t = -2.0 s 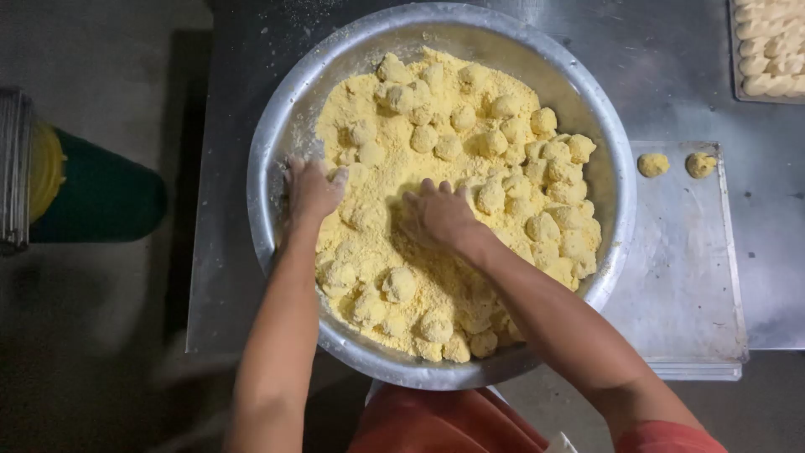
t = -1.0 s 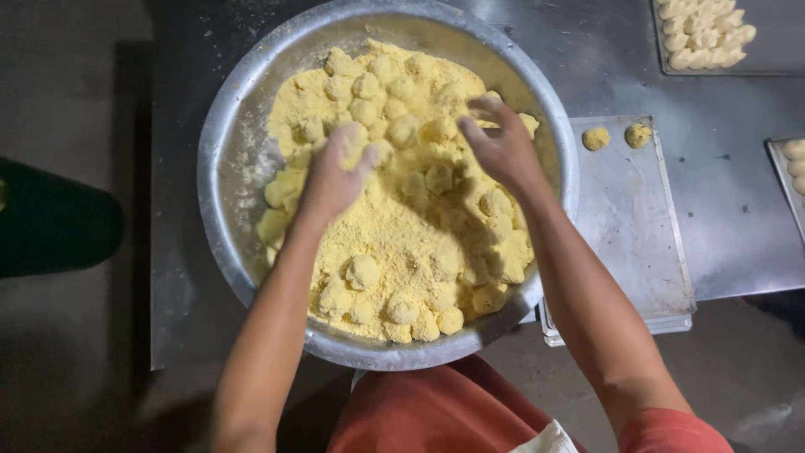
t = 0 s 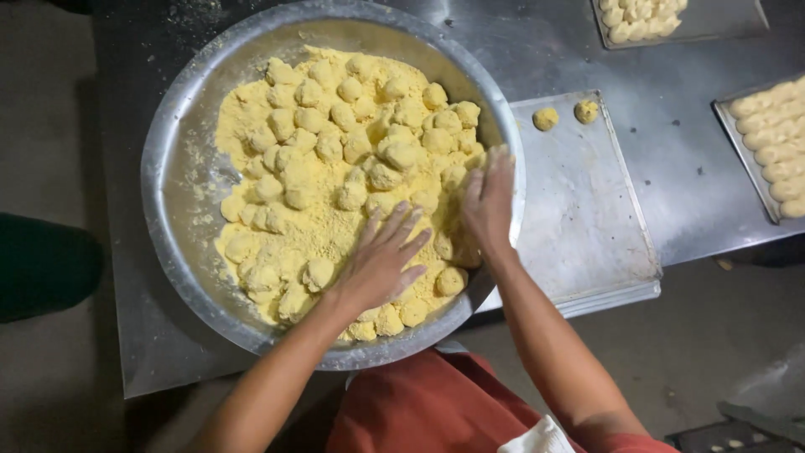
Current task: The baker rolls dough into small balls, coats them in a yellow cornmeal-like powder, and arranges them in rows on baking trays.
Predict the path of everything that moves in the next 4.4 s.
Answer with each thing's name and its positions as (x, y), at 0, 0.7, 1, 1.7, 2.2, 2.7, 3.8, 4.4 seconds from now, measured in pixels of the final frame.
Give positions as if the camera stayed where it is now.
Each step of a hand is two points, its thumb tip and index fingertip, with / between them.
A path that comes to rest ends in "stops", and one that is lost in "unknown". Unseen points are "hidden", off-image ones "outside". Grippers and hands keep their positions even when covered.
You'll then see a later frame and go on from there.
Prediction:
left hand: (429, 268)/(430, 230) (378, 320)/(378, 267) (358, 224)/(333, 183) (312, 283)/(280, 253) (342, 267)/(329, 211) (283, 185)/(260, 142) (369, 283)/(351, 264) (370, 270)/(345, 246)
right hand: (477, 173)/(493, 146) (450, 182)/(464, 159) (397, 153)/(401, 133) (418, 201)/(420, 176) (396, 206)/(394, 188) (454, 247)/(454, 227) (445, 286)/(434, 250) (440, 226)/(446, 200)

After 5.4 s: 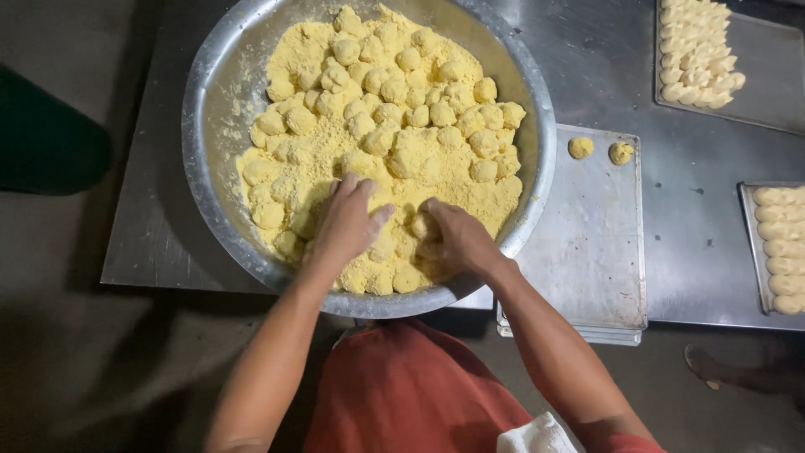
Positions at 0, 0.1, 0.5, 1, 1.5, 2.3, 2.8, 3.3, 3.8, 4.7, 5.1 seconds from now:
yellow coated dough ball: hidden hidden hidden hidden hidden (384, 196) (337, 190) (340, 203) (333, 178) (577, 177) (578, 173)
yellow coated dough ball: hidden hidden hidden hidden hidden (416, 198) (470, 177) (414, 187) (415, 178) (611, 183) (615, 180)
left hand: (384, 212)/(372, 184) (382, 203)/(370, 177) (340, 94)/(373, 117) (327, 84)/(348, 99) (377, 225)/(380, 190) (393, 219)/(381, 179) (350, 191)/(332, 173) (357, 214)/(335, 186) (361, 194)/(337, 151) (607, 183)/(605, 161) (569, 194)/(557, 168)
right hand: (426, 250)/(420, 214) (422, 229)/(423, 199) (377, 151)/(371, 118) (393, 126)/(400, 85) (445, 242)/(450, 208) (411, 220)/(420, 181) (458, 190)/(455, 165) (423, 204)/(434, 178) (426, 173)/(427, 165) (623, 183)/(641, 172) (628, 226)/(625, 215)

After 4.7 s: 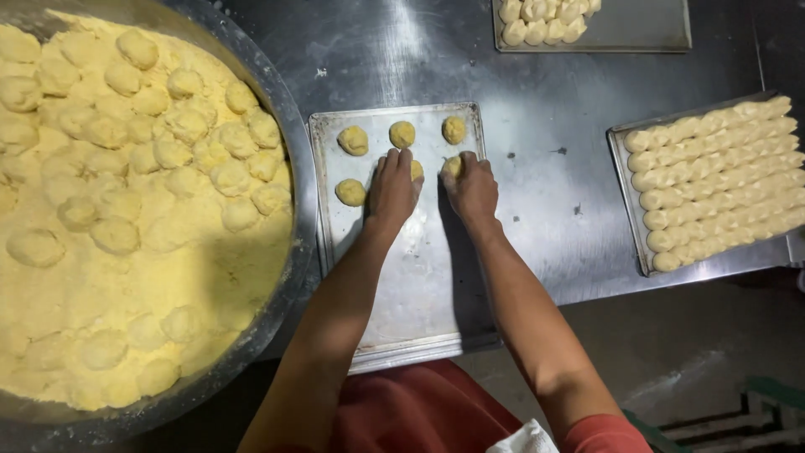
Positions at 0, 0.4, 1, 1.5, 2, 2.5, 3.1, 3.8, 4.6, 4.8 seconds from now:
yellow coated dough ball: (351, 193) (362, 196) (355, 174) stops
yellow coated dough ball: (453, 167) (456, 163) (456, 163) (456, 163) (456, 163) (456, 163) (456, 163) (456, 163) (443, 159) (446, 152)
yellow coated dough ball: hidden (460, 225) (366, 219) (369, 219) (363, 218) stops
yellow coated dough ball: hidden hidden hidden hidden hidden hidden (68, 236) (427, 198) (404, 201) (404, 201)
yellow coated dough ball: hidden hidden hidden hidden hidden (251, 174) (158, 224) (464, 198) (454, 203) (454, 203)
left hand: (422, 181)/(411, 158) (377, 206)/(354, 180) (351, 275)/(339, 250) (282, 384)/(279, 367) (211, 330)/(211, 288) (205, 239)/(205, 208) (67, 252)/(20, 232) (435, 208)/(424, 183) (391, 274)/(377, 251) (302, 349)/(292, 332)
right hand: (445, 174)/(463, 157) (450, 227)/(451, 212) (354, 233)/(368, 207) (355, 237)/(373, 208) (242, 191)/(249, 155) (227, 180)/(227, 153) (132, 247)/(125, 213) (459, 205)/(475, 185) (440, 176)/(451, 142) (440, 164)/(444, 145)

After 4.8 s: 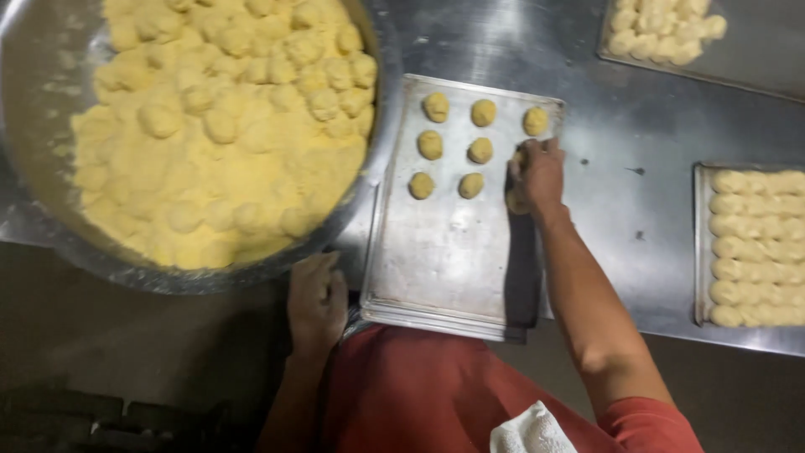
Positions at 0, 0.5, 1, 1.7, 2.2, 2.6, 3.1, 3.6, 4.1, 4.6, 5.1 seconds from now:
yellow coated dough ball: (522, 157) (517, 173) stops
yellow coated dough ball: hidden hidden (204, 124) (378, 242) (417, 233) (408, 233) stops
yellow coated dough ball: hidden hidden (245, 120) (458, 218) (459, 241) stops
yellow coated dough ball: hidden hidden hidden hidden hidden hidden hidden (240, 162) (268, 174) (493, 251) (495, 246)
yellow coated dough ball: hidden hidden hidden hidden hidden hidden hidden (249, 164) (212, 183) (387, 281) (397, 275)
left hand: (343, 276)/(340, 257) (205, 153)/(186, 110) (193, 133)/(172, 81) (379, 257)/(376, 222) (426, 250)/(416, 224) (384, 264)/(376, 235) (227, 241)/(216, 206) (170, 181)/(171, 136) (172, 184)/(132, 152) (384, 290)/(380, 267) (405, 285)/(392, 264)
right hand: (513, 164)/(523, 146) (318, 121)/(303, 78) (213, 123)/(214, 106) (441, 227)/(457, 207) (450, 251)/(461, 230) (438, 227)/(461, 206) (269, 236)/(275, 204) (202, 184)/(203, 131) (234, 187)/(240, 153) (478, 257)/(497, 241) (480, 250)/(501, 237)

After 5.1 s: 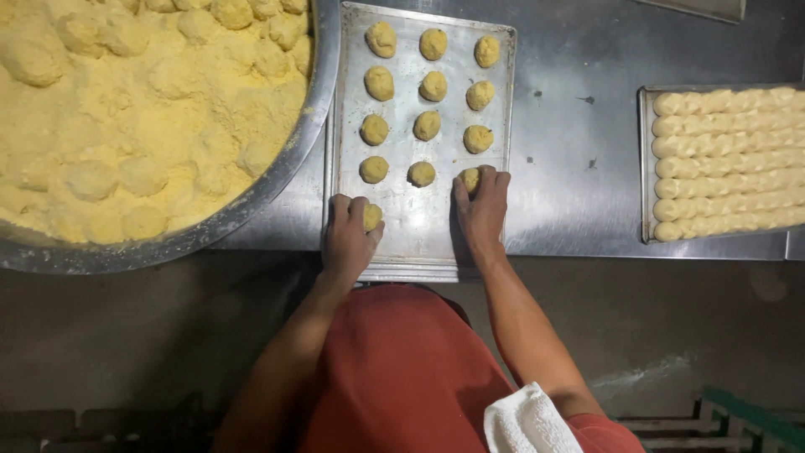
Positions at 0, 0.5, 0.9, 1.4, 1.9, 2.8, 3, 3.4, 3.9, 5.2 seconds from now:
yellow coated dough ball: (469, 179) (485, 173) (474, 194) stops
yellow coated dough ball: hidden hidden hidden outside (10, 127) (176, 181) (360, 231) (434, 246) (434, 245) (423, 238)
yellow coated dough ball: hidden hidden hidden (52, 76) (49, 118) (356, 194) (459, 233) (489, 253) (482, 252) (478, 247)
left hand: (381, 226)/(367, 205) (350, 230)/(334, 193) (6, 179)/outside outside (40, 157)/(6, 111) (203, 195)/(162, 162) (370, 244)/(358, 215) (437, 258)/(434, 233) (440, 258)/(434, 228) (393, 245)/(394, 223)
right hand: (456, 183)/(477, 169) (469, 171)/(500, 163) (78, 162)/(69, 158) (79, 97)/(101, 55) (82, 144)/(85, 99) (349, 206)/(367, 173) (445, 240)/(461, 217) (472, 255)/(491, 239) (468, 255)/(480, 237) (464, 264)/(477, 232)

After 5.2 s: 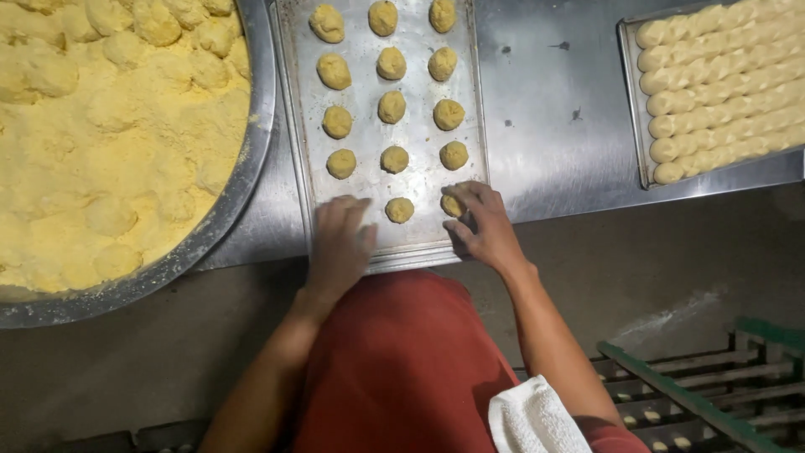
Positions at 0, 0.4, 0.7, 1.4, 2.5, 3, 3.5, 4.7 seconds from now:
metal baking tray: (387, 120) (387, 120) (371, 140) (379, 126) outside outside outside outside
left hand: (371, 224)/(364, 202) (398, 239)/(393, 199) (303, 262)/(291, 247) (294, 255)/(291, 237) (273, 110)/(284, 104) unknown
right hand: (449, 226)/(452, 190) (440, 224)/(459, 198) (476, 245)/(488, 229) (477, 235)/(477, 213) (389, 27)/(385, 25) outside outside outside

